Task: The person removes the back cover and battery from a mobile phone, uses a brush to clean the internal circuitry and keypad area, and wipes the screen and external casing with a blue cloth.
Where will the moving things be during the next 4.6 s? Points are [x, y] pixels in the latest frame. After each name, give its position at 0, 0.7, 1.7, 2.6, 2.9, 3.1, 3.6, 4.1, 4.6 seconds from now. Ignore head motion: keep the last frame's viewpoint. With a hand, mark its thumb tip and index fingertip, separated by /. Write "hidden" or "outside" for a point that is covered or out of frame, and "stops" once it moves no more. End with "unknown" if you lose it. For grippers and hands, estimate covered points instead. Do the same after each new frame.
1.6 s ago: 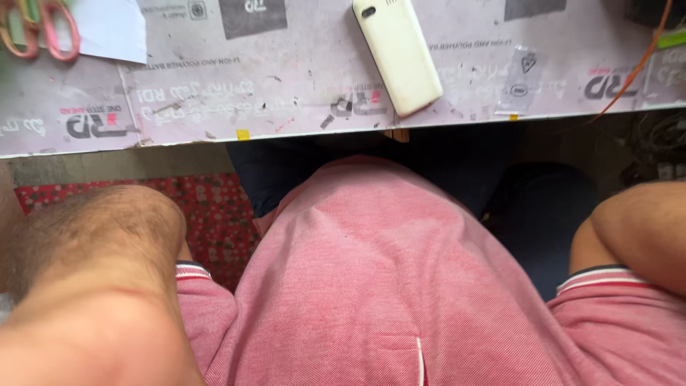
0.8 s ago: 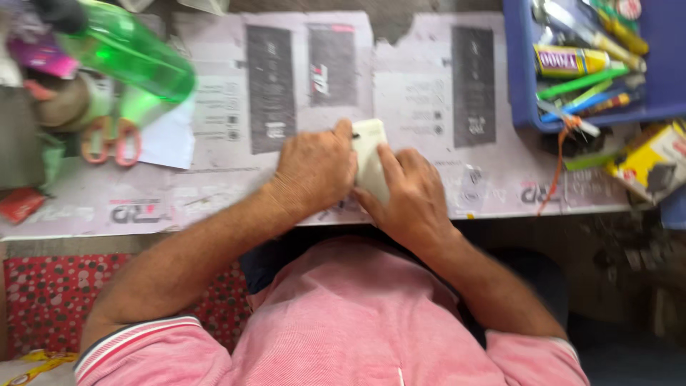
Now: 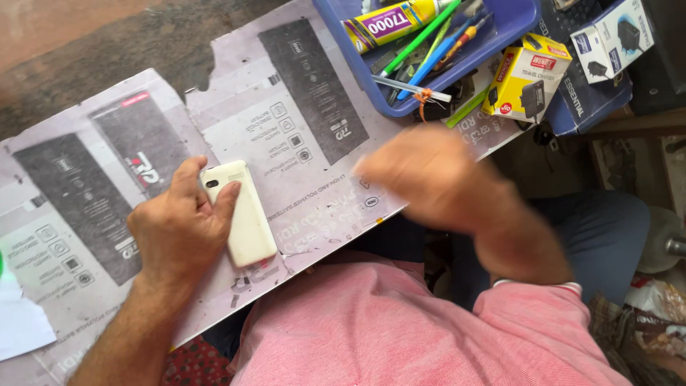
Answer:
white keypad mobile phone: [241, 214] [242, 195] [222, 192] [216, 192] [211, 192] [202, 188] [178, 217] [200, 264] [166, 292]
blue toothbrush: [434, 59] [420, 61] hidden [254, 138] [244, 132] [243, 136] [285, 135] [305, 179] [305, 179]
green pen-shaped tool with white tip: [420, 39] hidden hidden [261, 165] [270, 153] [277, 145] [294, 123] [321, 166] [321, 166]
translucent yellow-green screwdriver: [433, 48] [433, 48] [433, 48] [295, 140] [253, 168] [239, 143] [298, 174] stops
left hand: [236, 184]/[205, 161] [209, 180]/[193, 166] [201, 179]/[187, 164] [250, 199]/[225, 155] [253, 210]/[227, 153] [253, 209]/[233, 156] [249, 203]/[201, 152] [236, 207]/[199, 163] [241, 243]/[187, 158]
right hand: [378, 176]/[368, 168] [441, 21]/[448, 17] [439, 19]/[444, 17] [268, 162]/[262, 89] [266, 147]/[258, 89] [253, 164]/[249, 96] [310, 140]/[303, 111] [364, 112]/[370, 85] [245, 187]/[226, 159]

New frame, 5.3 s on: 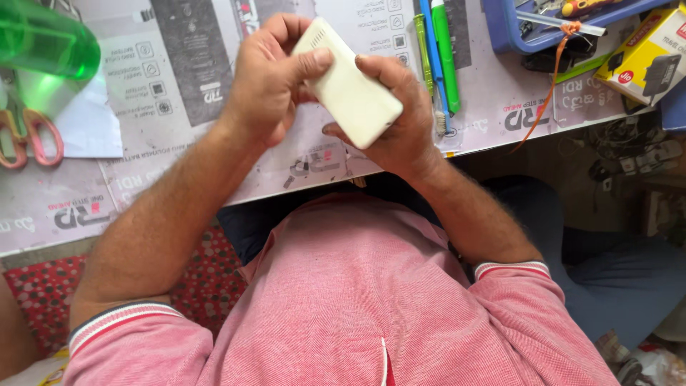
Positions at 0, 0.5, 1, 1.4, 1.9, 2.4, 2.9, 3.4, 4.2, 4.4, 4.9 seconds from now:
white keypad mobile phone: [345, 84] [362, 89] [336, 88] [331, 77] [323, 73] [327, 75] [331, 58] [338, 75] stops
left hand: [327, 53]/[324, 36] [346, 111]/[364, 51] [327, 117]/[354, 61] [304, 96]/[328, 45] [295, 91]/[314, 42] [316, 55]/[321, 8] [309, 53]/[312, 17] [335, 58]/[348, 55] [324, 44]/[345, 47] [324, 43]/[348, 42] [342, 80]/[343, 46]
right hand: [325, 128]/[366, 56] [334, 122]/[355, 68] [328, 121]/[342, 63] [321, 117]/[329, 54] [328, 112]/[330, 38] [337, 76]/[319, 48] [366, 77]/[364, 39] [387, 45]/[371, 23] [377, 50]/[369, 25] [378, 50]/[371, 25] [372, 62]/[371, 23]

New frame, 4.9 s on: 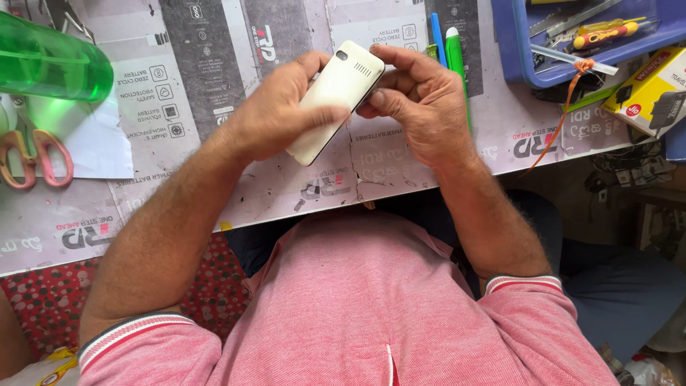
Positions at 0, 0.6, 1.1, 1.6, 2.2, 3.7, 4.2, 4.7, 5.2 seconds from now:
white keypad mobile phone: [334, 103] [329, 103] [330, 105] [328, 108] [336, 115] [351, 99] [352, 101] [337, 131] [337, 117]
left hand: [344, 111]/[345, 73] [312, 90]/[358, 103] [311, 66]/[356, 100] [311, 72]/[352, 104] [332, 94]/[351, 96] [350, 135]/[348, 59] [354, 141]/[349, 64] [351, 119]/[345, 91] [341, 100]/[341, 78]
right hand: [375, 94]/[375, 52] [375, 92]/[374, 56] [384, 80]/[371, 61] [383, 83]/[370, 66] [382, 86]/[374, 66] [398, 86]/[386, 51] [399, 85]/[384, 56] [398, 91]/[402, 71] [425, 87]/[439, 74]

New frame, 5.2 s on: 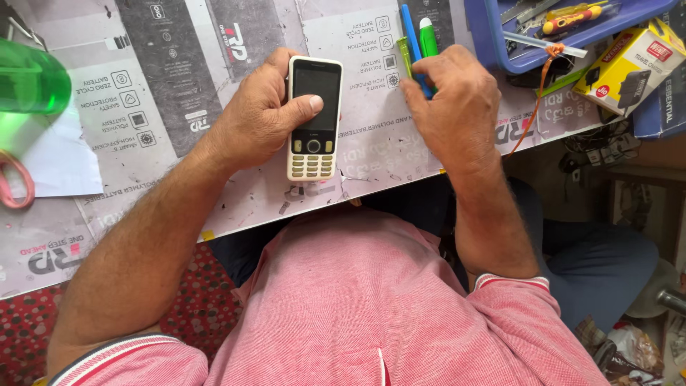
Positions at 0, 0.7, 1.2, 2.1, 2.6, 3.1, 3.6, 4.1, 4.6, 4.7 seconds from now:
white keypad mobile phone: [314, 119] [312, 120] [310, 122] [307, 128] [303, 129] [306, 131] [307, 131] [308, 129] [314, 134] [308, 122]
blue toothbrush: [415, 56] [420, 50] [381, 75] [405, 117] [378, 143] [348, 103] [326, 93] [331, 86] [357, 93] [327, 79]
right hand: [402, 82]/[416, 68] [427, 79]/[436, 61] [382, 85]/[396, 64] [382, 152]/[384, 96] [381, 157]/[365, 118] [379, 123]/[344, 95] [375, 115]/[338, 90] [374, 106]/[338, 83] [378, 106]/[347, 84] [378, 110]/[347, 89]

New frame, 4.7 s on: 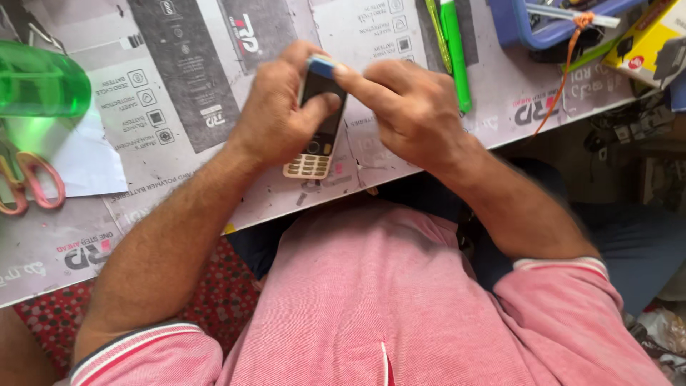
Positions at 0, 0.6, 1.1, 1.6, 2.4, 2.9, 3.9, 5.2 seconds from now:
blue toothbrush: [332, 73] [329, 73] [356, 85] [368, 88] [352, 85] [363, 80] [378, 94] [335, 85]
right hand: [386, 101]/[352, 81] [389, 98]/[356, 80] [385, 98]/[350, 78] [383, 102]/[349, 83] [383, 101]/[346, 77] [398, 90]/[367, 70] [393, 113]/[356, 86] [384, 110]/[351, 88]

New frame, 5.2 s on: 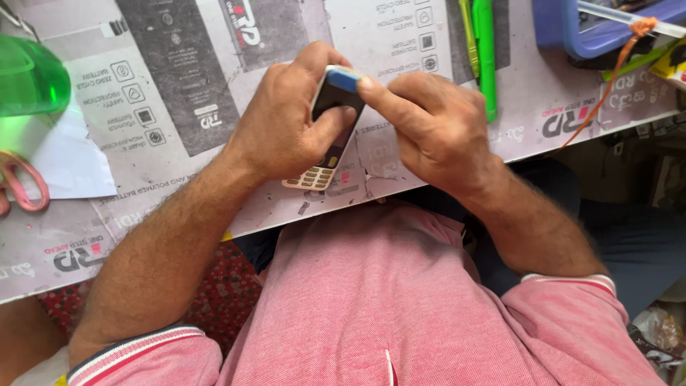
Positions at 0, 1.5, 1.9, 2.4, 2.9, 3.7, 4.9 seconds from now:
white keypad mobile phone: [325, 129] [319, 121] [319, 122] [314, 103] [335, 110] [348, 112] [347, 116]
blue toothbrush: [352, 83] [361, 68] [354, 172] [370, 168] [370, 82] [361, 63] [364, 55]
left hand: [350, 111]/[343, 76] [321, 67]/[342, 58] [279, 66]/[345, 63] [306, 46]/[334, 62] [333, 85]/[336, 76] [358, 99]/[360, 52] [356, 105]/[352, 63]
right hand: [406, 115]/[372, 92] [409, 107]/[376, 95] [361, 145]/[316, 134] [382, 145]/[339, 139] [422, 109]/[388, 97] [424, 84]/[383, 64] [422, 72]/[379, 58]

